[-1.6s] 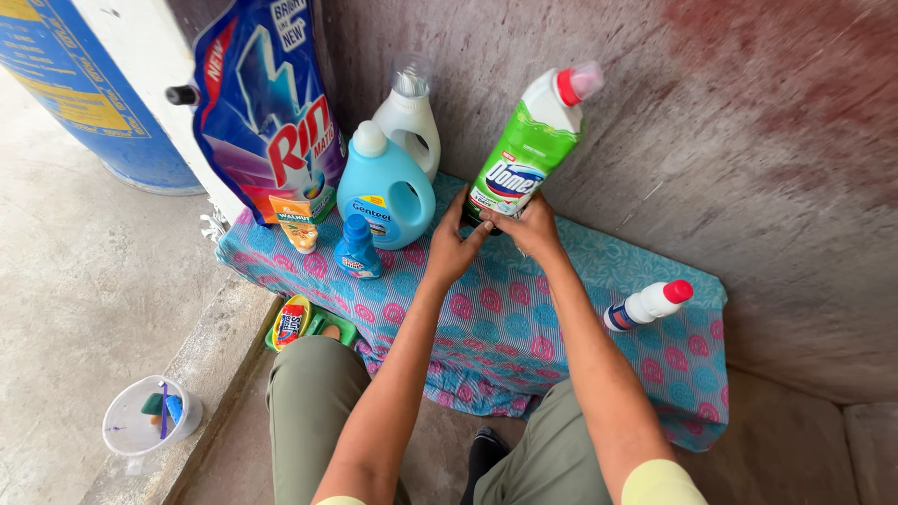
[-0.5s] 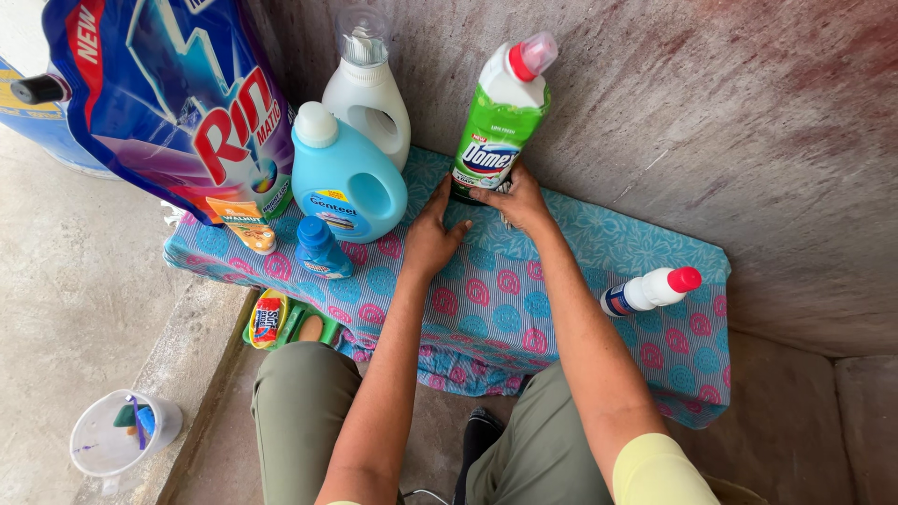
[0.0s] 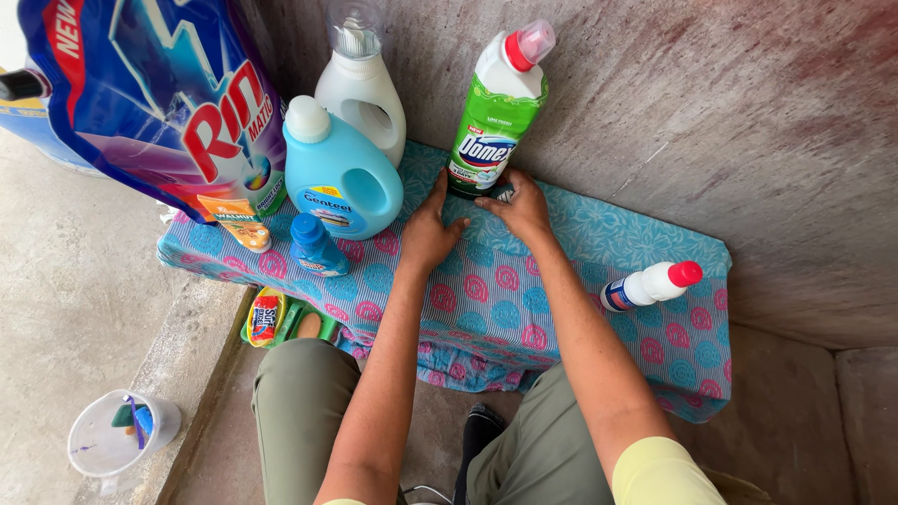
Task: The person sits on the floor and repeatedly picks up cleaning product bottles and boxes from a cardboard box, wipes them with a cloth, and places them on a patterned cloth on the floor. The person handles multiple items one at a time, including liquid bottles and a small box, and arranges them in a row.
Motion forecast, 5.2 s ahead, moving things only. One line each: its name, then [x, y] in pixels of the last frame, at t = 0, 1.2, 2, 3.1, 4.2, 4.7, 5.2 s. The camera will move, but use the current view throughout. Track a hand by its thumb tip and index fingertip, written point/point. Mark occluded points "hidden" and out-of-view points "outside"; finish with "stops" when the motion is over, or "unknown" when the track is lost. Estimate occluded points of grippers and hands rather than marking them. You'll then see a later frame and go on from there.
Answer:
green Domex bottle: [497, 118] [499, 98] stops
small white bottle with red cap: [648, 286] [648, 286] [612, 290] [600, 288] stops
striped wiping rag: hidden [684, 344] hidden outside hidden hidden hidden
left hand: [466, 223]/[440, 167] [587, 442]/[605, 418] [550, 324]/[544, 289] outside [703, 496]/[706, 472] [694, 492]/[697, 471] [689, 495]/[693, 473]
right hand: [478, 204]/[495, 176] [633, 330]/[649, 335] [584, 316]/[596, 282] outside outside outside outside

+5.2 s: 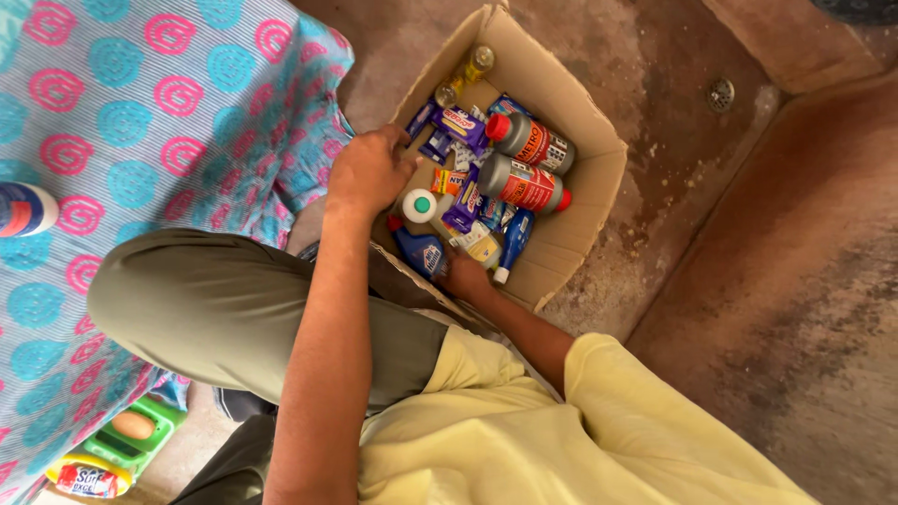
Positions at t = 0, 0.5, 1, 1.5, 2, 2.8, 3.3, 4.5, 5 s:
striped wiping rag: hidden hidden hidden [535, 245] [351, 356] hidden hidden [96, 287] [188, 276]
blue My Home bottle with red cap: [420, 251] [428, 265] [431, 264] [460, 244] [180, 428] [170, 419] [205, 370] [230, 489] [226, 498]
left hand: [418, 163]/[404, 140] [417, 162]/[404, 141] [414, 161]/[398, 140] [374, 126]/[372, 112] [156, 368]/[252, 286] [153, 345]/[215, 293] [185, 322]/[242, 266] [320, 403]/[262, 298] [306, 413]/[258, 310]
right hand: [435, 281]/[446, 243] [441, 287]/[449, 259] [446, 286]/[449, 259] [487, 251]/[471, 219] [276, 364]/[254, 293] [209, 449]/[107, 433] [122, 419]/[63, 407] [31, 311]/outside [150, 323]/[153, 220]

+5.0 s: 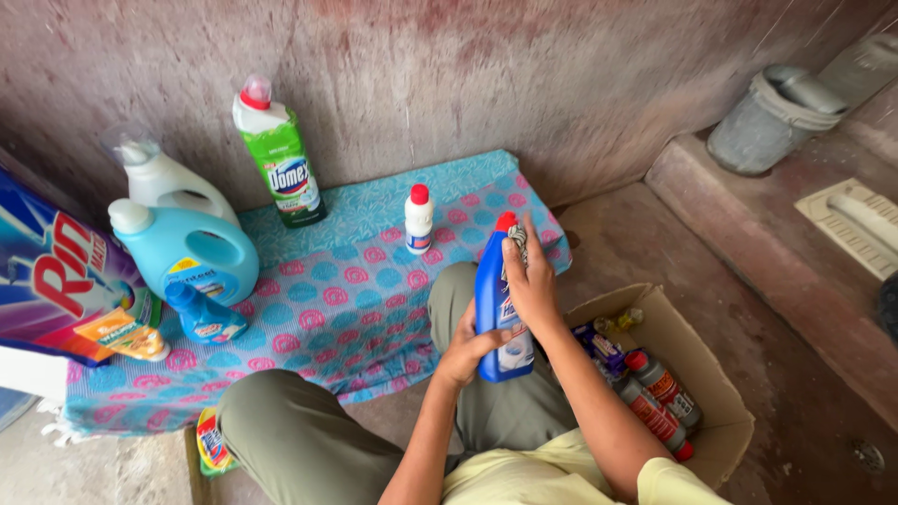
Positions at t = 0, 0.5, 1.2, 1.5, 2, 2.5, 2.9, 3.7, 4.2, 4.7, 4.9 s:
striped wiping rag: [518, 241] [535, 249] [427, 330] [424, 351] [425, 236] [417, 328] [432, 349] [441, 341] [452, 326] [421, 265] [407, 347]
blue My Home bottle with red cap: [501, 306] [498, 322] [407, 252] [388, 255] [415, 275] [351, 289] [381, 285] [393, 286] [398, 289] [388, 301] [345, 289]
left hand: [506, 337]/[502, 290] [474, 315]/[523, 318] [389, 302]/[395, 266] [389, 307]/[397, 272] [418, 325]/[425, 286] [345, 311]/[359, 283] [368, 307]/[379, 281] [379, 314]/[391, 288] [384, 316]/[395, 289] [371, 320]/[384, 291] [331, 312]/[341, 280]
right hand: [507, 243]/[514, 224] [512, 255]/[490, 243] [417, 329]/[416, 277] [407, 351]/[401, 297] [407, 234]/[406, 190] [402, 320]/[396, 276] [423, 333]/[422, 286] [436, 319]/[421, 279] [449, 300]/[421, 280] [412, 238]/[385, 231] [395, 334]/[393, 287]

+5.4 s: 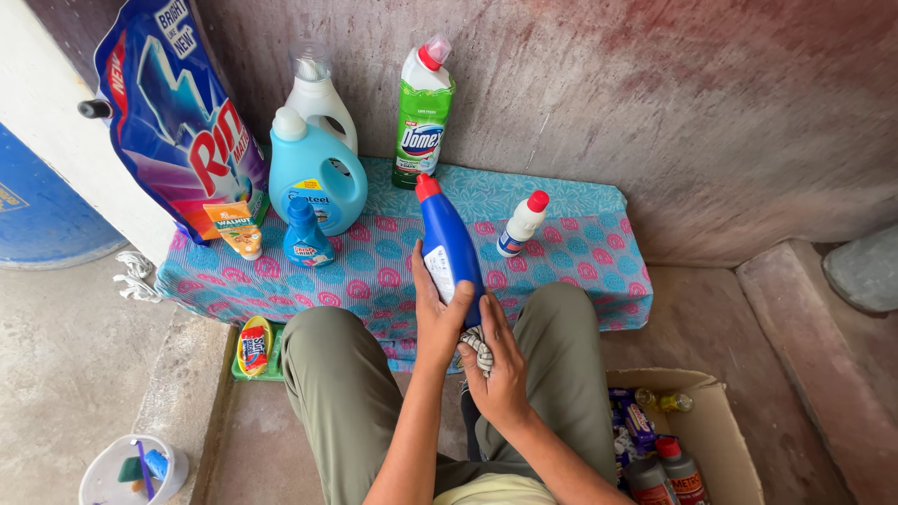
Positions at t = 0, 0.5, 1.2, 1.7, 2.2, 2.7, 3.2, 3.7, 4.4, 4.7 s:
striped wiping rag: [477, 351] [474, 263] [489, 340] [507, 306] [461, 230] [456, 209] [441, 211] [444, 214] [446, 222] [447, 223]
blue My Home bottle with red cap: [449, 255] [468, 265] [419, 269] [444, 274] [425, 198] [436, 176] [422, 184] stops
left hand: [464, 279]/[420, 241] [449, 278]/[478, 267] [395, 280]/[428, 236] [428, 279]/[438, 260] [426, 263]/[397, 238] [423, 256]/[394, 235] [410, 231]/[392, 205] [415, 238]/[391, 203] stops
right hand: [461, 342]/[486, 297] [461, 245]/[484, 193] [485, 324]/[481, 285] [477, 316]/[464, 293] [433, 245]/[441, 219] [428, 212]/[438, 194] [418, 214]/[422, 194] [428, 222]/[431, 196] [436, 226]/[439, 203] [435, 230]/[439, 205]

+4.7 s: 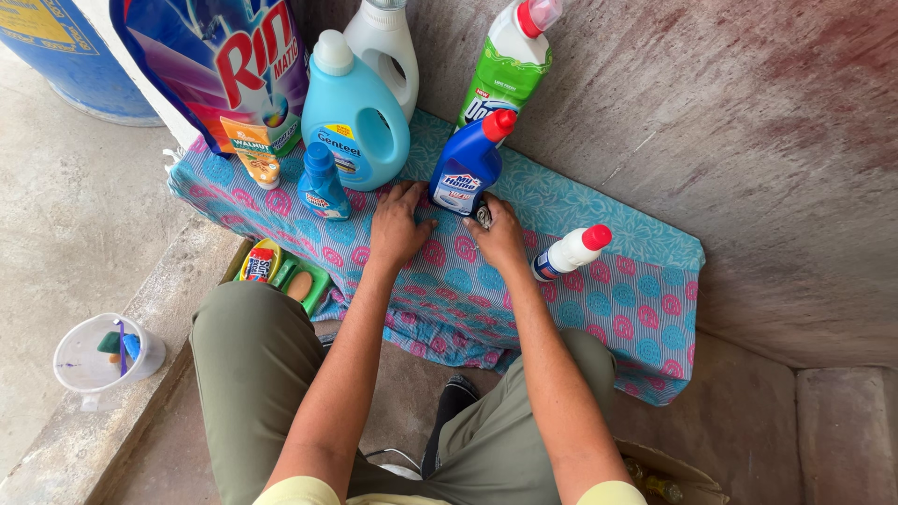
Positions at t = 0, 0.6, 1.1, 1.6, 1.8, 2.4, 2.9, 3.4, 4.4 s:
striped wiping rag: [483, 216] [479, 216] [477, 217] [476, 216] [474, 216] [491, 249] [705, 411] outside [656, 482]
left hand: [433, 225]/[424, 181] [428, 220]/[423, 179] [427, 221]/[425, 181] [428, 220]/[424, 180] [429, 219]/[424, 179] [434, 214]/[432, 207] [673, 412]/[690, 368] outside/[703, 497] [657, 466]/[658, 459]
right hand: [466, 219]/[481, 193] [463, 220]/[480, 193] [465, 217]/[479, 194] [466, 214]/[475, 207] [466, 214]/[475, 207] [469, 244]/[470, 237] [741, 406]/[725, 362] outside/[709, 487] [674, 497]/[674, 488]

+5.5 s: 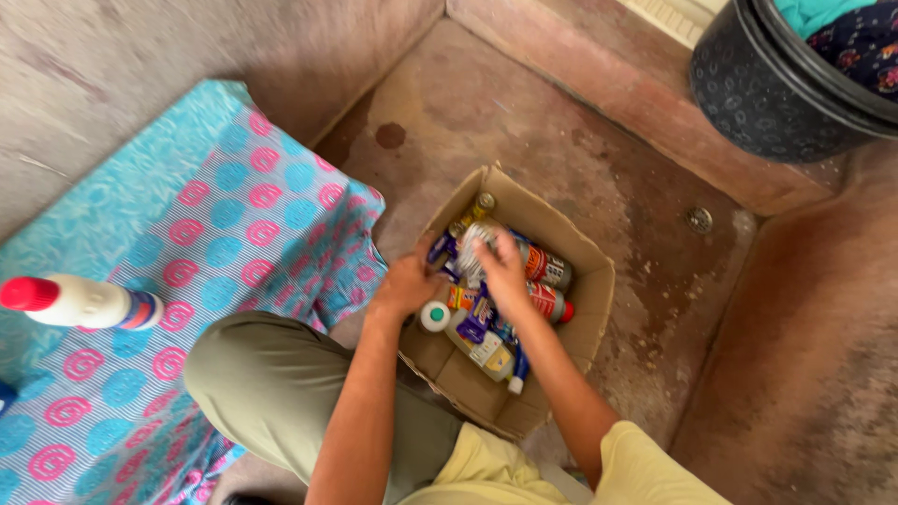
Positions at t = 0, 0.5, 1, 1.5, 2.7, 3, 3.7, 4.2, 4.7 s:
striped wiping rag: [476, 250] [554, 294] [560, 282] [566, 270] [490, 343] [497, 314] [407, 290] [258, 287] [115, 472]
grey bottle with red label and cap: [544, 303] [518, 286] [505, 277] [515, 260] [549, 302] [549, 302] [549, 302] hidden hidden
yellow My Home bottle: [484, 349] [484, 349] [484, 349] [484, 349] [470, 339] [463, 264] [200, 474] outside outside
left hand: [442, 278]/[431, 232] [415, 273]/[401, 241] [412, 270]/[398, 245] [410, 269]/[396, 245] [414, 274]/[399, 250] [407, 258]/[389, 244] [179, 437]/[225, 356] outside/[230, 438] outside/[214, 455]
right hand: [475, 244]/[473, 237] [540, 294]/[554, 281] [524, 313]/[541, 275] [547, 283]/[562, 258] [471, 352]/[491, 328] [498, 262]/[461, 278] [405, 202]/[342, 232] [247, 251]/[224, 194] [147, 450]/outside

